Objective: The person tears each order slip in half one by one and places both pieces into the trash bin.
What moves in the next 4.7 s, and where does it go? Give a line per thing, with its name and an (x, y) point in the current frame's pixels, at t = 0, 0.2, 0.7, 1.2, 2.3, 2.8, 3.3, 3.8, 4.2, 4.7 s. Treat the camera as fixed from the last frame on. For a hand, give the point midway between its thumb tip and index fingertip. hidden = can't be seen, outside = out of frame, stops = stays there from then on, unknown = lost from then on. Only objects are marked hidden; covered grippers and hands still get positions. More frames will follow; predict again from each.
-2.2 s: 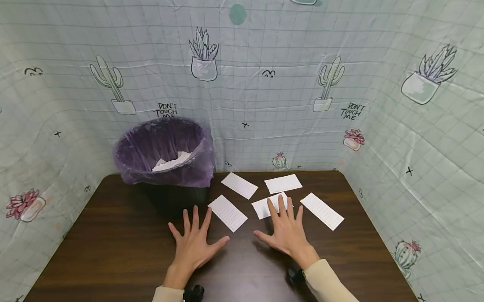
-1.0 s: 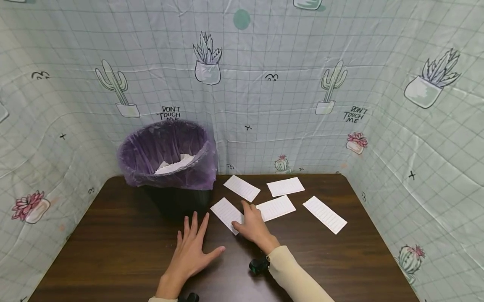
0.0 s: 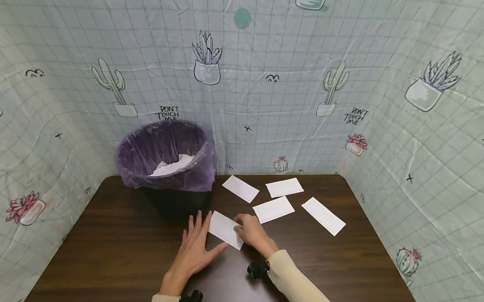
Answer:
white lined order slip: (226, 230) (228, 234) (235, 243) (236, 250) (233, 254) (234, 248) stops
left hand: (221, 224) (222, 222) (231, 225) (234, 238) (233, 241) (232, 236) stops
right hand: (237, 223) (237, 225) (240, 230) (239, 236) (238, 241) (241, 234) (245, 234) stops

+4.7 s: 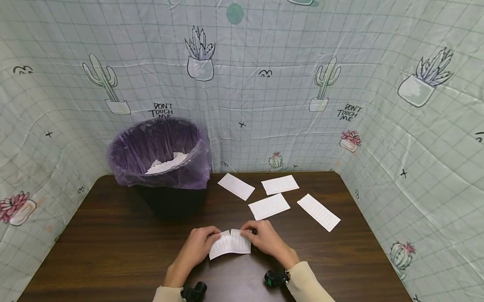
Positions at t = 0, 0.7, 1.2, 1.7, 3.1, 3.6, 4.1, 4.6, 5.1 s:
white lined order slip: (230, 242) (232, 241) (240, 241) (243, 239) (247, 233) (246, 225) (236, 209) (230, 195) (223, 176)
torn half of white slip: hidden hidden hidden (217, 238) (212, 240) (212, 234) (207, 220) (196, 208) (184, 192)
left hand: (224, 233) (223, 233) (221, 231) (218, 232) (213, 229) (213, 225) (208, 213) (199, 201) (183, 184)
right hand: (242, 231) (243, 230) (244, 229) (248, 229) (249, 221) (248, 215) (239, 200) (233, 186) (227, 167)

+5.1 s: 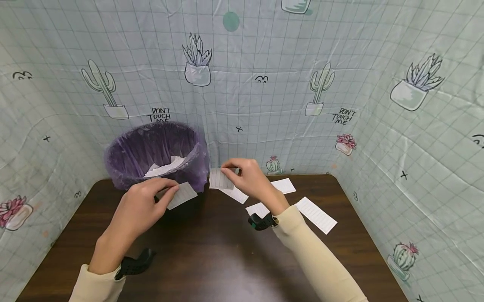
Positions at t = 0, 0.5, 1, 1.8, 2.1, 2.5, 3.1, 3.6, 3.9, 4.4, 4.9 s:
white lined order slip: (220, 179) (205, 169) (189, 155) (173, 140) (172, 140) (170, 141) (167, 144) (166, 144) (166, 146) (168, 152) hidden
torn half of white slip: (181, 195) (162, 179) (141, 159) (126, 142) (132, 144) (137, 147) (138, 151) (138, 148) (137, 147) (136, 149) (138, 151)
left hand: (181, 187) (161, 172) (137, 152) (121, 133) (129, 135) (135, 138) stops
right hand: (224, 170) (209, 161) (193, 147) (177, 133) (176, 132) (173, 132) (169, 133) (168, 133) (168, 136) (168, 137) (169, 133)

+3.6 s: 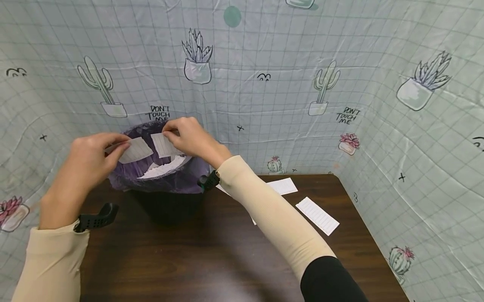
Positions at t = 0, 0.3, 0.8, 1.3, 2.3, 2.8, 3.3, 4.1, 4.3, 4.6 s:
left hand: (134, 142) (131, 140) (130, 140) (132, 140) (151, 149) (189, 164) (221, 189) (236, 217) (237, 223) (236, 225)
right hand: (167, 134) (167, 136) (166, 137) (168, 133) (185, 136) (219, 153) (245, 182) (264, 201) stops

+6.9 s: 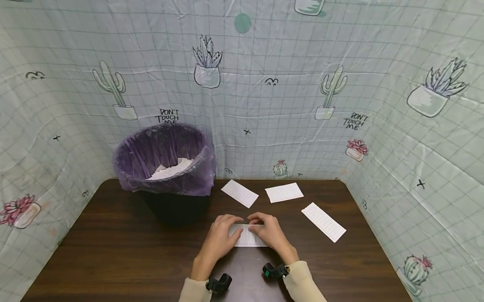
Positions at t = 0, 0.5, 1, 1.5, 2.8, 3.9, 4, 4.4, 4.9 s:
white lined order slip: (248, 236) (242, 241) (242, 244) (242, 246) (240, 240) (242, 237) (243, 237) (244, 234) (244, 232)
left hand: (244, 223) (241, 226) (240, 230) (242, 231) (236, 227) (234, 227) stops
right hand: (250, 222) (244, 226) (243, 230) (245, 232) (252, 227) (256, 226) (256, 225) stops

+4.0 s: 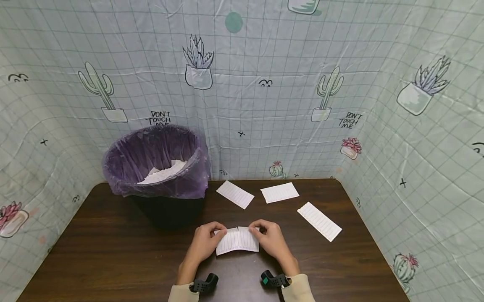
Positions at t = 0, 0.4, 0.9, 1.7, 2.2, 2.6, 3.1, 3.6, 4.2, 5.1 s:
white lined order slip: (237, 240) (238, 237) (239, 235) (243, 234) (245, 233) (252, 231) (253, 231) (256, 231) (253, 231) (253, 218)
torn half of white slip: hidden hidden hidden hidden hidden hidden (225, 234) (221, 235) (222, 232) (215, 226)
left hand: (229, 229) (226, 228) (226, 228) (223, 227) (223, 227) (222, 226) (220, 226) (218, 226) (220, 222) (218, 213)
right hand: (252, 227) (254, 226) (255, 225) (257, 224) (257, 223) (259, 223) (260, 222) (263, 220) (259, 220) (255, 206)

